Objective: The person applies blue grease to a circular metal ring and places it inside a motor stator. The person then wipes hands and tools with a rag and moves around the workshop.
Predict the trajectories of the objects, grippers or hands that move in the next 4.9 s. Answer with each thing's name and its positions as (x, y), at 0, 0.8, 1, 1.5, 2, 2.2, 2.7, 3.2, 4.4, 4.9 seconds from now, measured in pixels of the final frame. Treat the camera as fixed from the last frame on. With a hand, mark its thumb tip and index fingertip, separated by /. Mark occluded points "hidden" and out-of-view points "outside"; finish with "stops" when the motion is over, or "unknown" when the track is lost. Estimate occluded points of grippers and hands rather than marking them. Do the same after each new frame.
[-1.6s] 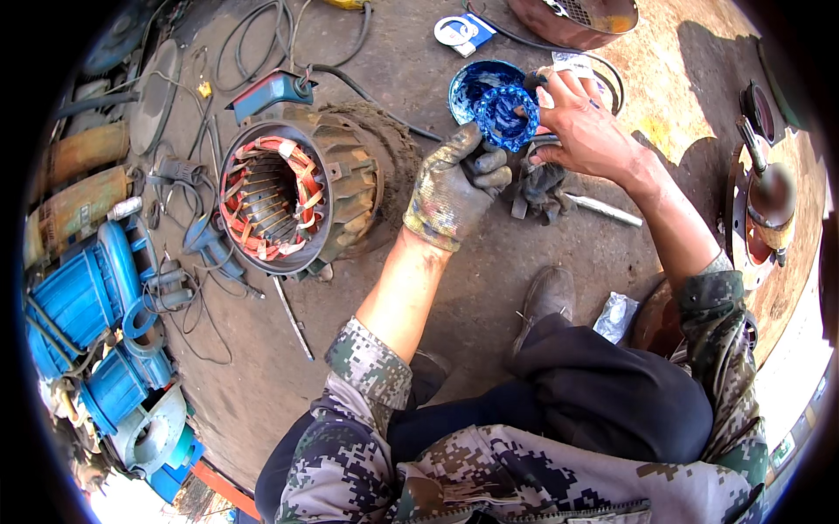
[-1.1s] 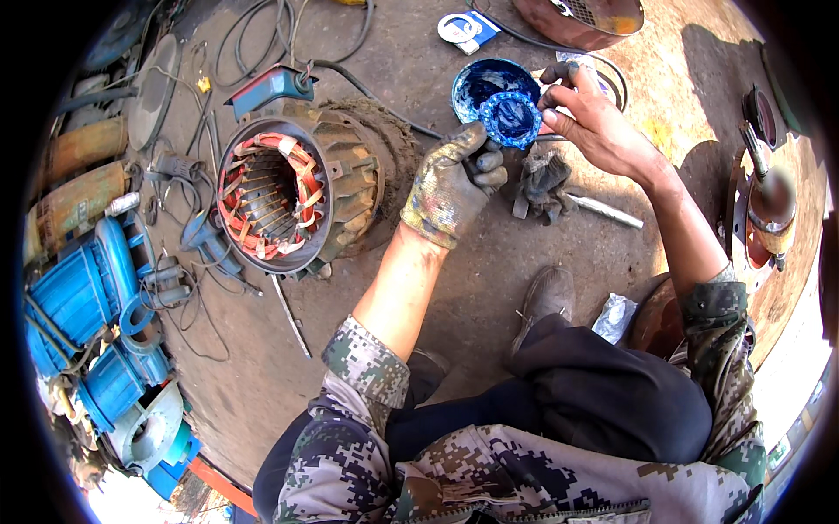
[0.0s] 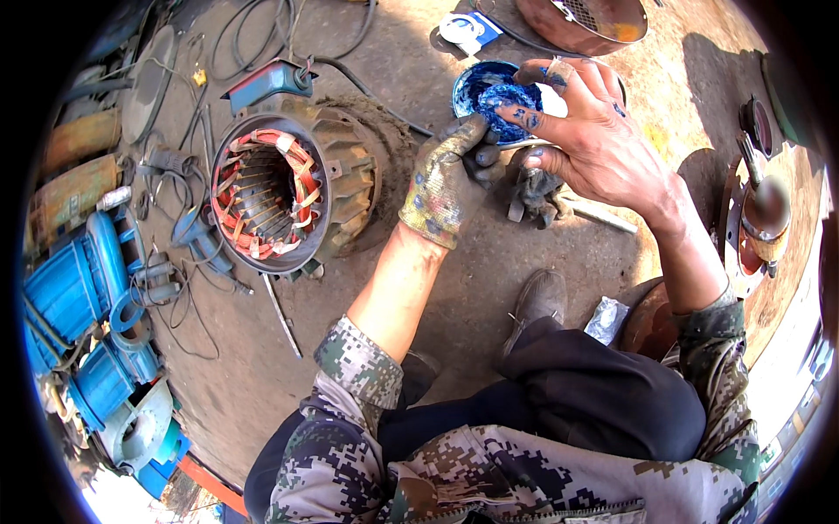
grease-packed bearing ring: (509, 113) (523, 109) (526, 109) (278, 192) hidden hidden hidden (305, 182) stops
left hand: (476, 118)/(492, 122) (497, 121)/(512, 131) (463, 122)/(486, 139) (260, 198)/(256, 189) (296, 187)/(303, 174) (304, 185)/(313, 179) (299, 194)/(300, 180) (205, 239)/(204, 217) (296, 216)/(305, 208) (235, 205)/(246, 174)
right hand: (530, 161)/(510, 117) (554, 227)/(544, 133) (603, 188)/(590, 68) (572, 181)/(555, 75) (547, 174)/(542, 92) (547, 170)/(542, 92) (549, 173)/(544, 106) (536, 196)/(519, 139) (547, 197)/(518, 143) (557, 151)/(548, 113)

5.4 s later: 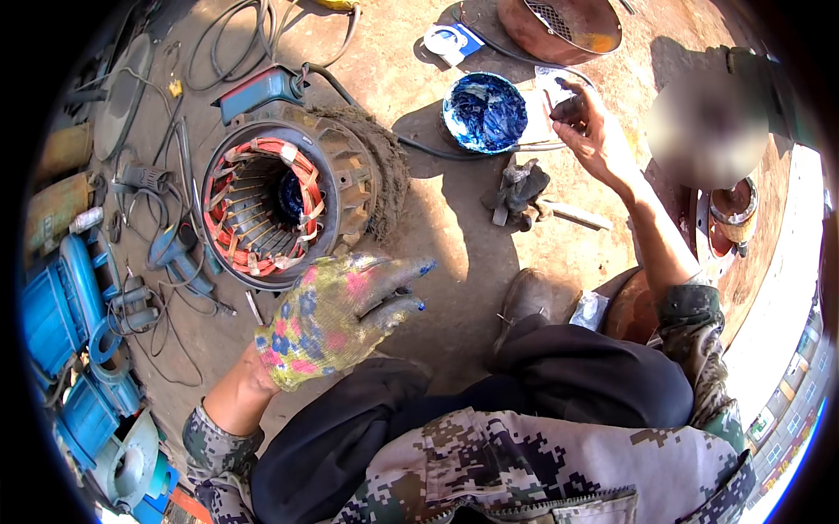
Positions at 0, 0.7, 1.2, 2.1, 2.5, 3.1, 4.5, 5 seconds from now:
flat silver metal ring: (442, 39) (442, 39) (442, 39) (511, 168) (475, 216) (456, 211) (449, 192) (455, 195)
left hand: (393, 308)/(417, 264) (424, 334)/(441, 295) (428, 345)/(432, 324) (462, 206)/(488, 205) (434, 224)/(454, 229) (427, 221)/(440, 229) (420, 206)/(436, 216) (422, 210)/(437, 216)
right hand: (558, 126)/(560, 85) (548, 99)/(556, 54) (452, 27)/outside (524, 143)/(519, 100) (487, 195)/(486, 144) (540, 134)/(506, 96) (532, 208)/(485, 186) (526, 202)/(478, 180)

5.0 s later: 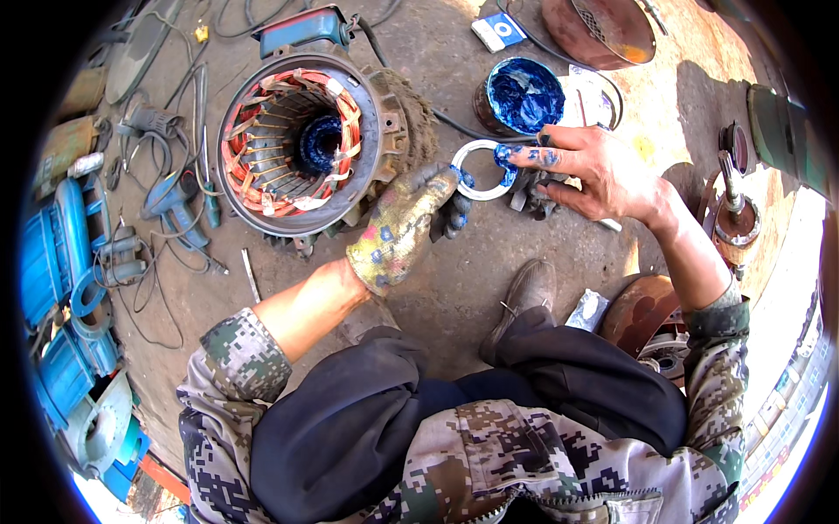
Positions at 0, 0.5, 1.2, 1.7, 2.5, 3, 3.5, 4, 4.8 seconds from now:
flat silver metal ring: (484, 170) (492, 180) (489, 177) (496, 177) (487, 171) (489, 162) (492, 159) (485, 151) (494, 153)
left hand: (452, 178)/(465, 188) (459, 180)/(469, 194) (459, 181)/(469, 192) (461, 180)/(474, 192) (454, 174)/(467, 189) (456, 170)/(469, 183) (460, 171)/(471, 181) (457, 165)/(469, 171) (463, 165)/(475, 168)
right hand: (554, 188)/(513, 157) (558, 179)/(510, 148) (569, 152)/(538, 119) (544, 171)/(500, 145) (566, 214)/(518, 182) (562, 217)/(509, 190) (558, 206)/(528, 133) (550, 231)/(523, 166) (551, 213)/(514, 179)

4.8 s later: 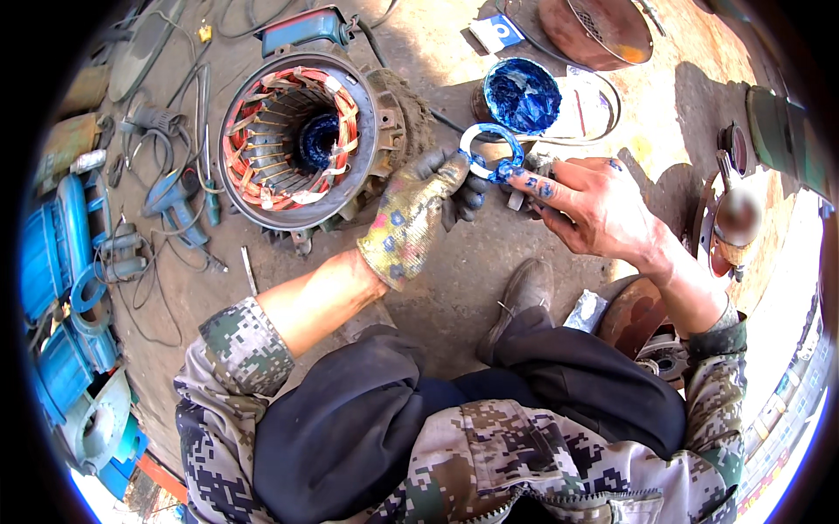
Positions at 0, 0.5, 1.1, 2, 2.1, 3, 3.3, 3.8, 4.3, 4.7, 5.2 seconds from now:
flat silver metal ring: (492, 152) (503, 168) (521, 193) (519, 193) (519, 193) (503, 140) (493, 137) (498, 163) (505, 165) (506, 165) (499, 156)
left hand: (461, 163)/(473, 167) (473, 171)/(484, 183) (495, 189)/(496, 197) (493, 187)/(497, 197) (492, 186)/(497, 195) (481, 161)/(498, 164) (471, 157)/(485, 158) (477, 175)/(486, 181) (484, 177)/(489, 191) (486, 172)/(493, 185) (472, 164)/(495, 169)
right hand: (548, 211)/(511, 177) (574, 191)/(525, 149) (586, 193)/(523, 166) (594, 178)/(529, 148) (589, 182)/(526, 161) (554, 237)/(520, 166) (555, 243)/(522, 182) (559, 154)/(520, 117) (568, 174)/(531, 129) (556, 191)/(499, 148) (547, 208)/(498, 162)

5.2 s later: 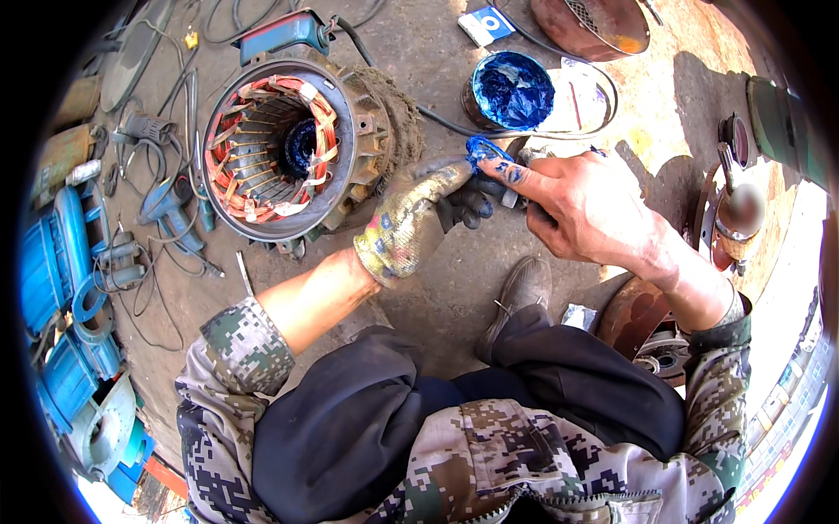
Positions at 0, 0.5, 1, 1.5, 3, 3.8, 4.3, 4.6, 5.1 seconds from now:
flat silver metal ring: (489, 156) (492, 159) (498, 156) (503, 167) (374, 195) hidden hidden hidden hidden
left hand: (461, 165)/(486, 168) (457, 162)/(479, 170) (462, 163)/(481, 168) (463, 170)/(479, 187) (359, 211)/(366, 204) (348, 116)/(352, 125) (343, 142)/(337, 156) (326, 150)/(318, 160) (302, 142)/(315, 131)
right hand: (540, 208)/(488, 162) (547, 221)/(498, 188) (562, 221)/(511, 187) (583, 204)/(545, 163) (537, 172)/(501, 152) (529, 180)/(505, 154) (523, 175)/(500, 150) (524, 180)/(501, 152) (534, 191)/(514, 162)

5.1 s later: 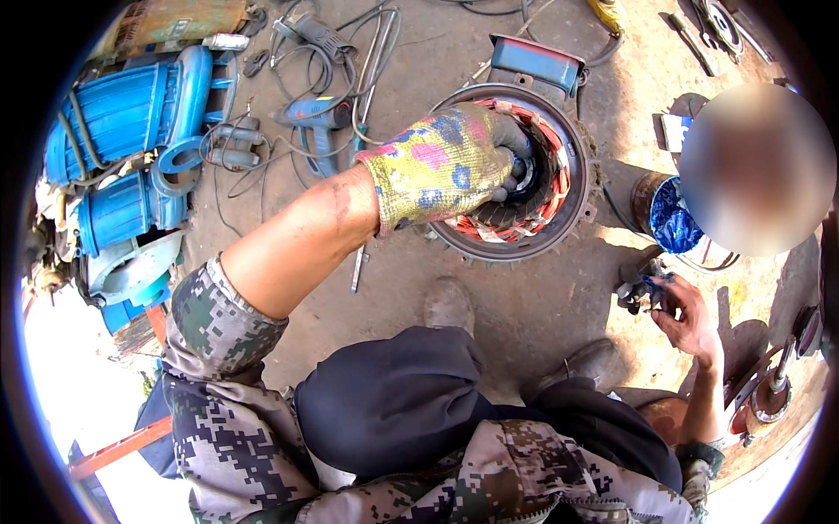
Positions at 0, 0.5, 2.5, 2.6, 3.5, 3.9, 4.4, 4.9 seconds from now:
left hand: (509, 167)/(523, 159) (491, 128)/(506, 121) (575, 391)/(602, 311) (583, 395)/(600, 311) (573, 417)/(598, 322) (562, 418)/(595, 330) (554, 420)/(591, 339) (563, 407)/(601, 347)
right hand: (656, 318)/(656, 281) (665, 321)/(666, 276) (661, 296)/(645, 245) (660, 296)/(644, 248) (626, 269)/(641, 231) (627, 284)/(654, 243) (632, 303)/(630, 268) (653, 292)/(665, 286)

